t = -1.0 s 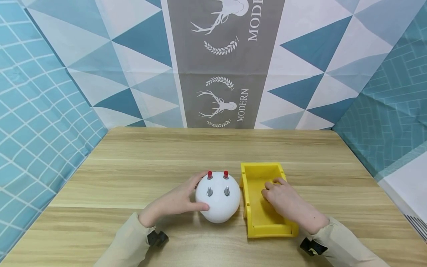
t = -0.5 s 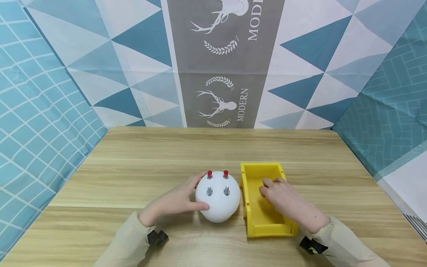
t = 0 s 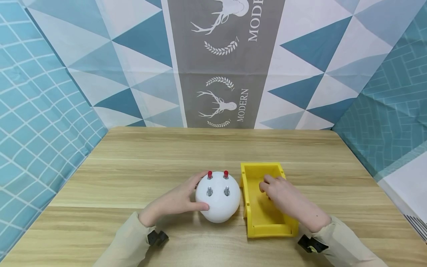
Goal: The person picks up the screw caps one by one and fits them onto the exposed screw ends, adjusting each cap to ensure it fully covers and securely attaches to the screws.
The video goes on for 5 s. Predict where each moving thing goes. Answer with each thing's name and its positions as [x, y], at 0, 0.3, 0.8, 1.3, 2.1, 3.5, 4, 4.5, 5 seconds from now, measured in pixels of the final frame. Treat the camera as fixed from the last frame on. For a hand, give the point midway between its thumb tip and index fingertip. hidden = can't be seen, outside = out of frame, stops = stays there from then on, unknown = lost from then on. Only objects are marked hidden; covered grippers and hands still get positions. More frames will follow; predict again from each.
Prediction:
small red screw cap: hidden hidden [260, 187] [256, 186] [252, 183] [224, 181] [216, 183] [207, 186] [208, 186]
right hand: [263, 194] [261, 193] [257, 190] [252, 191] [247, 187] [218, 187] [206, 187] [201, 190] [201, 190]

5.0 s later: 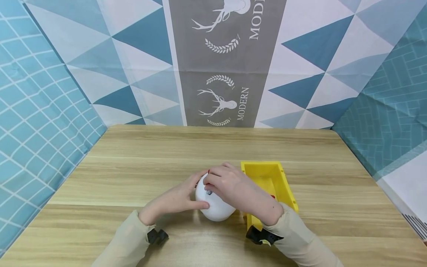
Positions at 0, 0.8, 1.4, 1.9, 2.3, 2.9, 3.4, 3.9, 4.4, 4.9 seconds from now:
right hand: [202, 189] [201, 192] [202, 189] [202, 187] [202, 189] [203, 191] [202, 192] [201, 193] [204, 189] [224, 184]

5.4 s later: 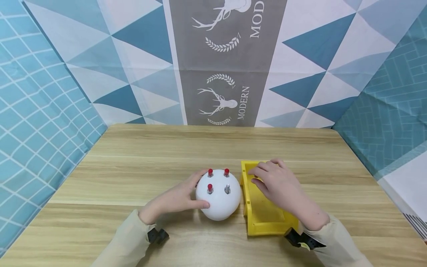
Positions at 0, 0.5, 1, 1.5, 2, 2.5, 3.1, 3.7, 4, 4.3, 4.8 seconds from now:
right hand: [248, 180] [259, 185] [262, 189] [262, 193] [266, 193] [268, 194] [270, 194] [266, 193] [264, 192] [262, 190] [254, 185]

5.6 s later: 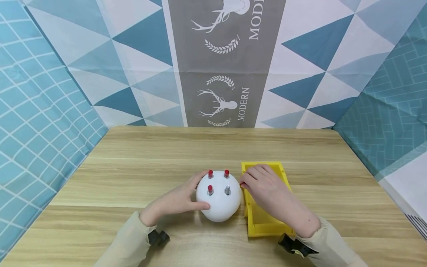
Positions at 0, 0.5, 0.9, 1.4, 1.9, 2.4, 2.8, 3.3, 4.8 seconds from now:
small red screw cap: [243, 184] [234, 185] [231, 186] hidden hidden hidden hidden hidden hidden
right hand: [239, 187] [229, 188] [226, 189] [223, 189] [220, 190] stops

